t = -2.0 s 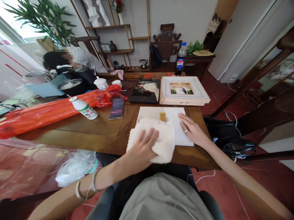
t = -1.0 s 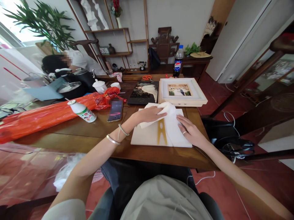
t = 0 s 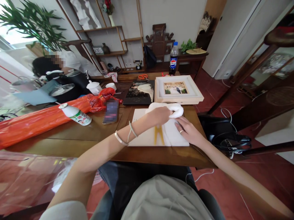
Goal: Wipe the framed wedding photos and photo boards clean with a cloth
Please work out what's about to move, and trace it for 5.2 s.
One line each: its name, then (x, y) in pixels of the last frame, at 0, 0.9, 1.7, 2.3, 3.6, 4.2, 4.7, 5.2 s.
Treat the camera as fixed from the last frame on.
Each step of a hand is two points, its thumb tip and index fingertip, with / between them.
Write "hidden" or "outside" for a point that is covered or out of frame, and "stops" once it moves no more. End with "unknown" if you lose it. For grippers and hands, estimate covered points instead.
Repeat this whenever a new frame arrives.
white cleaning cloth: (157, 119) (159, 129) (154, 121) (154, 128) (143, 143) (137, 116) (138, 133) (140, 122)

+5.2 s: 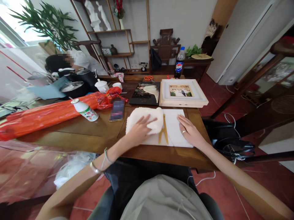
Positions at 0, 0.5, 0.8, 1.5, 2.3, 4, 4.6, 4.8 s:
white cleaning cloth: (145, 121) (147, 115) (152, 122) (156, 117) (164, 126) (138, 114) (143, 113) (143, 114)
left hand: (152, 134)/(152, 133) (155, 125)/(155, 123) (161, 134)/(160, 132) (166, 128)/(164, 126) (179, 136)/(176, 128) (141, 123)/(143, 123) (150, 124)/(149, 121) (149, 123)/(149, 121)

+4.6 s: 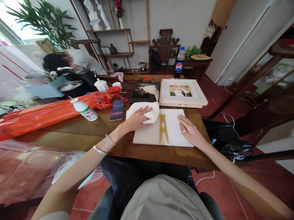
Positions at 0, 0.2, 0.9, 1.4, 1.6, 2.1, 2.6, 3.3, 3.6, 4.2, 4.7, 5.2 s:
white cleaning cloth: (143, 113) (143, 113) (143, 123) (143, 135) (142, 142) (147, 116) (152, 129) (168, 113) (172, 113) (168, 146) (160, 121) (160, 136)
left hand: (150, 123)/(149, 121) (150, 123)/(150, 121) (152, 135)/(150, 132) (158, 150)/(150, 147) (155, 162)/(150, 153) (160, 126)/(154, 126) (166, 146)/(160, 143) (182, 115)/(178, 116) (183, 115)/(179, 115) (185, 165)/(179, 157) (175, 132)/(171, 129) (166, 152)/(165, 151)

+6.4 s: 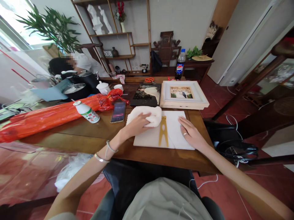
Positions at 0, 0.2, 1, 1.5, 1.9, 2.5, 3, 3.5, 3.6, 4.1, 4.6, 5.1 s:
white cleaning cloth: (144, 117) (141, 135) (145, 116) (148, 128) (149, 116) (154, 128) (170, 116) (166, 116) (171, 115) (167, 137) (160, 121) (160, 132)
left hand: (152, 127)/(149, 128) (148, 147)/(148, 151) (153, 125)/(151, 126) (155, 141)/(151, 141) (155, 123)/(152, 123) (156, 141)/(154, 139) (178, 119)/(172, 118) (174, 122)/(170, 120) (178, 121)/(176, 121) (178, 150)/(179, 144) (168, 134)/(169, 130) (167, 150)/(168, 145)

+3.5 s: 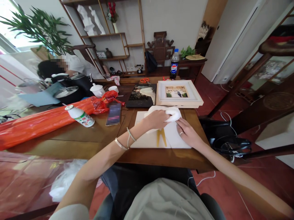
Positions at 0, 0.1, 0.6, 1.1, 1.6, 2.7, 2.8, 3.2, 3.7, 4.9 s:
white cleaning cloth: (163, 116) (167, 115) (164, 137) (157, 121) (157, 133) (148, 119) (147, 118) (155, 137) (151, 119) (154, 143)
left hand: (170, 121)/(167, 120) (175, 121)/(172, 120) (175, 149)/(176, 143) (165, 134)/(166, 130) (164, 150)/(166, 145) (152, 128)/(154, 127) (150, 128)/(153, 125) (147, 151)/(157, 150) (149, 132)/(151, 130) (151, 158)/(157, 149)

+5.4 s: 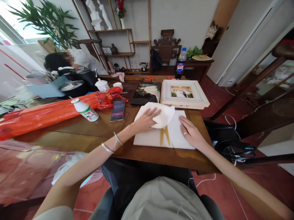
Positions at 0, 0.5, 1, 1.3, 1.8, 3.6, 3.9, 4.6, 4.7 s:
white cleaning cloth: (155, 116) (158, 138) (156, 120) (159, 140) (161, 119) hidden (167, 115) (144, 131) (144, 123)
left hand: (153, 126)/(155, 124) (156, 155)/(159, 151) (160, 135)/(160, 132) (160, 156)/(163, 153) (167, 131)/(167, 129) unknown

